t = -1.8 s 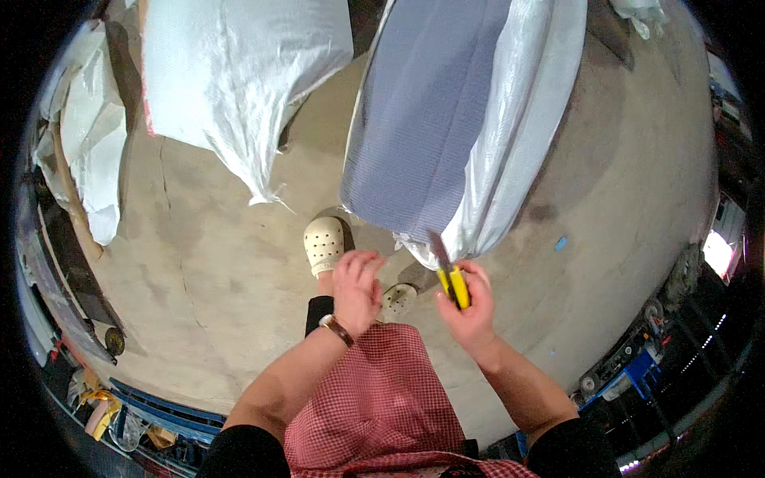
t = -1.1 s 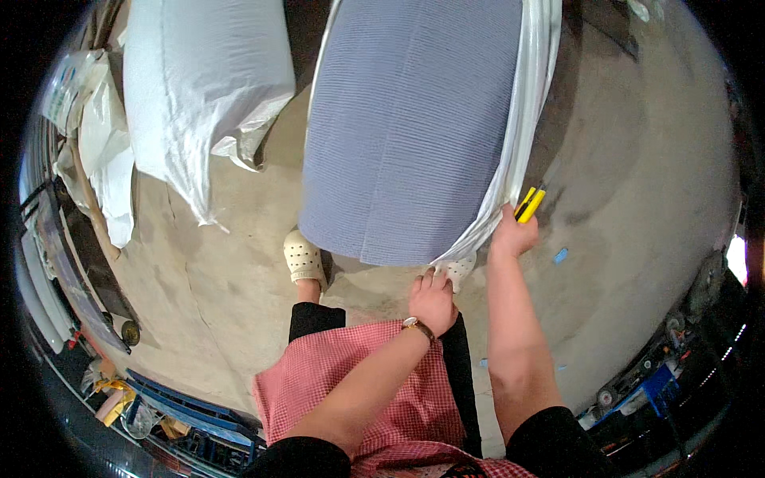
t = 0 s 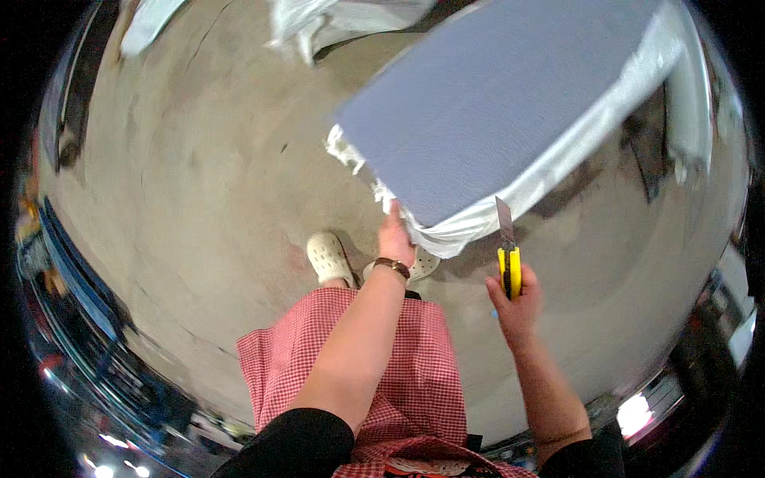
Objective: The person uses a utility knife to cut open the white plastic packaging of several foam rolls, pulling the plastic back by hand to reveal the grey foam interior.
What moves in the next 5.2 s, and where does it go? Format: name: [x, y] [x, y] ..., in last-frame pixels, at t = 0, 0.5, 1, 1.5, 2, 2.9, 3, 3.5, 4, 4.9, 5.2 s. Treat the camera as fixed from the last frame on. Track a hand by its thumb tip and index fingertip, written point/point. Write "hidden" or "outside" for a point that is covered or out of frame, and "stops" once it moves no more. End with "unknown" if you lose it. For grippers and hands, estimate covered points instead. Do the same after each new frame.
yellow utility knife: [509, 263] [375, 202] [391, 191] [395, 191] [417, 194] [430, 209] [424, 216] [436, 225] [454, 270] [449, 306] [528, 130]
white plastic wrapping with grey foam roll: [538, 137] [503, 109] [499, 104] [507, 90] [524, 86] [539, 99] [539, 100] [548, 116] [559, 120] [567, 95] [567, 95]
left hand: [391, 204]/[406, 209] [402, 207]/[414, 207] [403, 220]/[414, 213] [424, 228]/[425, 220] [429, 233]/[433, 227] [451, 259]/[453, 256] [452, 263]/[453, 261] [458, 283]/[459, 278] [470, 293]/[457, 284] [221, 372]/[223, 369] [74, 299]/[82, 284]
right hand: [490, 279]/[505, 269] [389, 221]/[400, 210] [406, 193]/[410, 184] [411, 200]/[418, 187] [428, 198]/[437, 194] [439, 216]/[447, 211] [435, 226]/[443, 219] [446, 234]/[453, 228] [462, 289]/[471, 280] [441, 335]/[448, 340] [505, 138]/[512, 182]

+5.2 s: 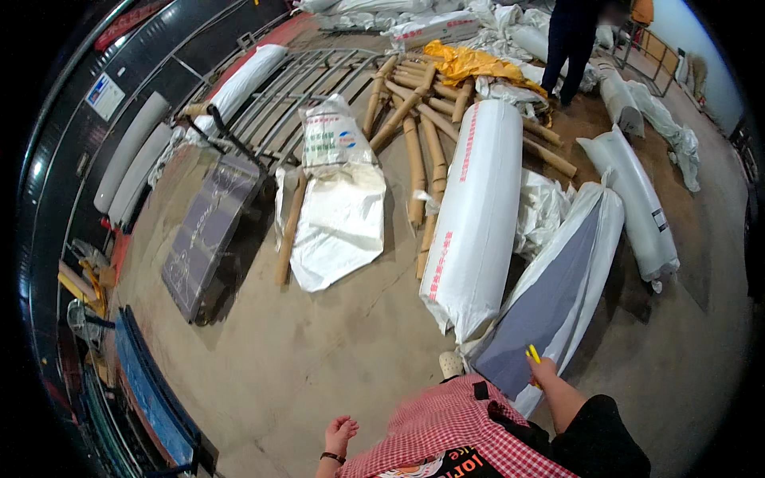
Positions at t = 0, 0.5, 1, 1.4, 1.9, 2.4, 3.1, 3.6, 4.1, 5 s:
yellow utility knife: [533, 354] [490, 282] [471, 265] [472, 231] [459, 235] [489, 147] [469, 143] [499, 134] [505, 136] [503, 123]
left hand: [347, 421]/[349, 418] [282, 350]/[283, 350] [299, 178]/[300, 178] [306, 181]/[304, 183] [415, 117]/[415, 118] [471, 102]/[469, 105] [505, 128]/[497, 130] [499, 117]/[494, 118] [506, 121]/[498, 123] [498, 117]/[492, 117]
right hand: [527, 359]/[532, 368] [483, 278]/[486, 290] [465, 263]/[460, 275] [470, 227]/[460, 237] [452, 228]/[441, 239] [484, 143]/[475, 147] [465, 138]/[460, 141] [496, 130]/[493, 136] [502, 133]/[496, 137] [501, 121]/[501, 128]

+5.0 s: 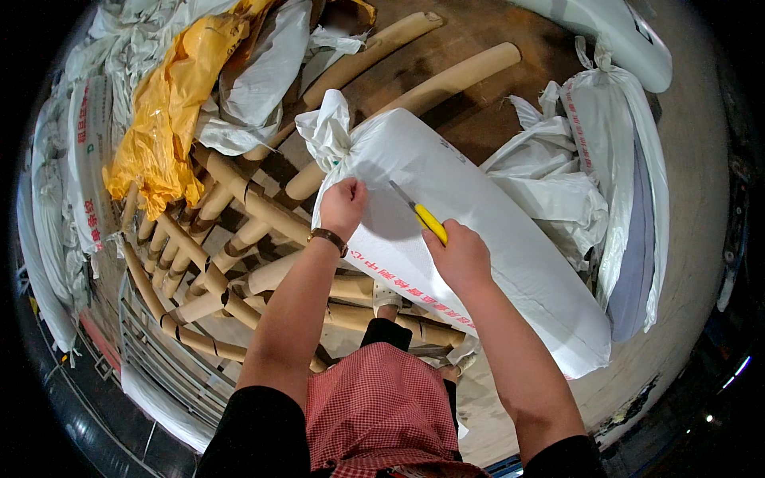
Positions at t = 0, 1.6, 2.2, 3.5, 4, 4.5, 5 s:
yellow utility knife: [427, 219] [451, 241] [421, 223] [454, 245] [451, 245] [453, 247] [487, 273]
left hand: [362, 183]/[353, 195] [368, 198]/[371, 189] [369, 211]/[369, 202] [388, 233]/[386, 222] [393, 227]/[393, 223] [395, 232]/[392, 228] [416, 265]/[415, 247]
right hand: [427, 234]/[445, 240] [449, 254]/[454, 268] [429, 240]/[448, 243] [458, 260]/[476, 257] [457, 260]/[472, 259] [462, 264]/[478, 259] [495, 288]/[508, 284]

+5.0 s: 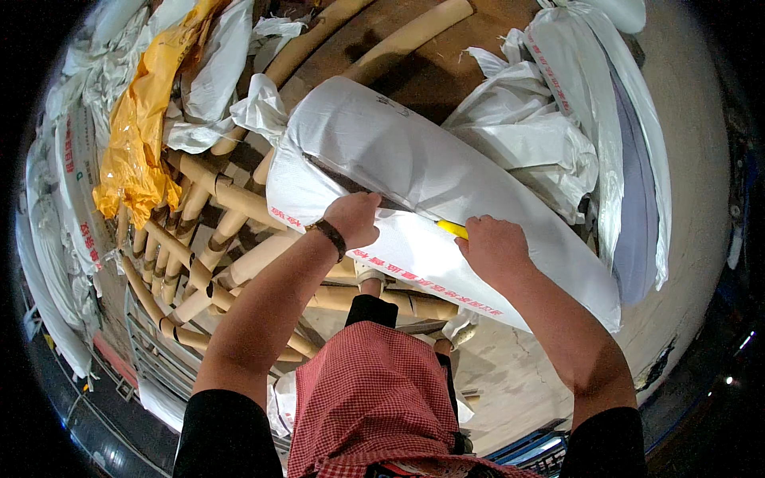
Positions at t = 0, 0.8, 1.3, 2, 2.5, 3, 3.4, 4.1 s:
yellow utility knife: [449, 227] [500, 268] [524, 287] [551, 309] [566, 318] [576, 329] [578, 350] [560, 378]
white red-lettered wrapping with brown roll: [435, 201] [471, 232] [487, 243] [512, 260] [526, 268] [544, 286] [545, 282] [509, 270]
left hand: [372, 227]/[369, 209] [420, 262]/[423, 239] [450, 282]/[454, 257] [491, 304]/[494, 280] [514, 312]/[520, 290] [543, 328]/[549, 309] [536, 340]/[549, 315] [535, 334]/[542, 309]
right hand: [461, 243]/[477, 237] [508, 281]/[519, 278] [529, 301]/[538, 296] [559, 322]/[561, 318] [572, 330]/[573, 325] [579, 340]/[581, 337] [578, 357]/[582, 355] [561, 384]/[561, 389]

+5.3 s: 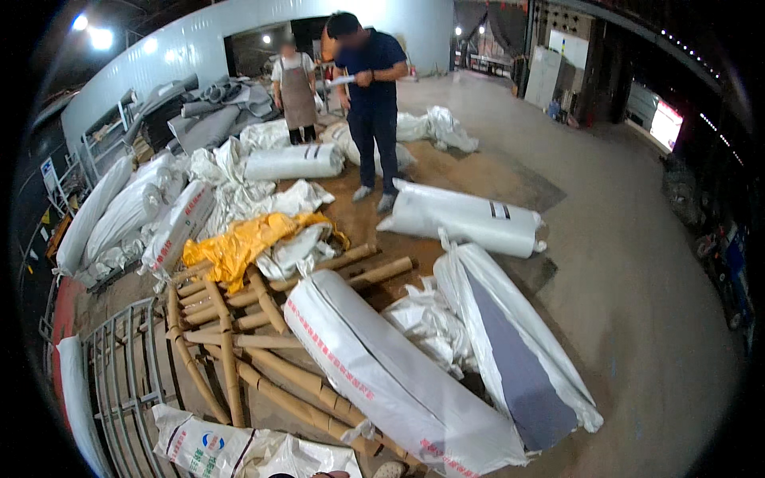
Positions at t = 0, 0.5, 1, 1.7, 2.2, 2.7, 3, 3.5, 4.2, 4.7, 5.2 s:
yellow utility knife: hidden hidden hidden outside outside outside outside [485, 455] [467, 441] [490, 455] [512, 467]
white red-lettered wrapping with brown roll: [392, 376] [392, 376] [392, 376] [392, 376] [392, 376] [392, 376] [392, 376] [415, 405] [418, 408] [422, 408] [433, 417]
left hand: [350, 473]/[353, 460] [352, 456]/[351, 448] [351, 457]/[346, 444] [387, 422]/[371, 399] [383, 439]/[380, 433] [425, 464]/[421, 459] [427, 460]/[425, 446] [432, 434]/[434, 427] [433, 436]/[434, 435] [443, 450]/[446, 443] [468, 453]/[466, 450]
right hand: outside [472, 474]/outside outside outside outside outside outside [484, 459]/[489, 465] [471, 446]/[479, 443] [494, 460]/[503, 456] [517, 472]/[524, 468]

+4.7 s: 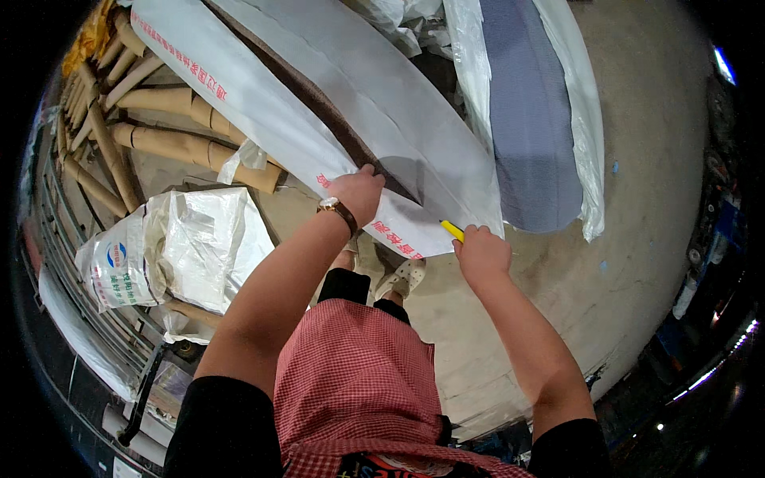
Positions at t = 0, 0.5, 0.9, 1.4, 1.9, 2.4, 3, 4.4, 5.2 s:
yellow utility knife: [452, 229] [481, 261] [458, 237] [471, 250] [471, 261] [471, 271] [448, 270] [442, 268] [432, 251]
white red-lettered wrapping with brown roll: [341, 108] [360, 124] [357, 123] [356, 126] [355, 126] [355, 127] [354, 122] [384, 126] [378, 119]
left hand: [368, 200]/[375, 184] [414, 210]/[412, 203] [401, 211]/[399, 204] [394, 237]/[394, 227] [430, 250]/[425, 247] [431, 263]/[425, 258] [426, 260]/[424, 256] [420, 246]/[422, 241] [411, 244]/[410, 237]
right hand: [457, 244]/[472, 240] [487, 274]/[498, 269] [462, 251]/[474, 247] [475, 263]/[486, 258] [475, 274]/[488, 271] [471, 283]/[483, 282] [450, 281]/[460, 280] [435, 275]/[447, 273] [431, 259]/[438, 258]

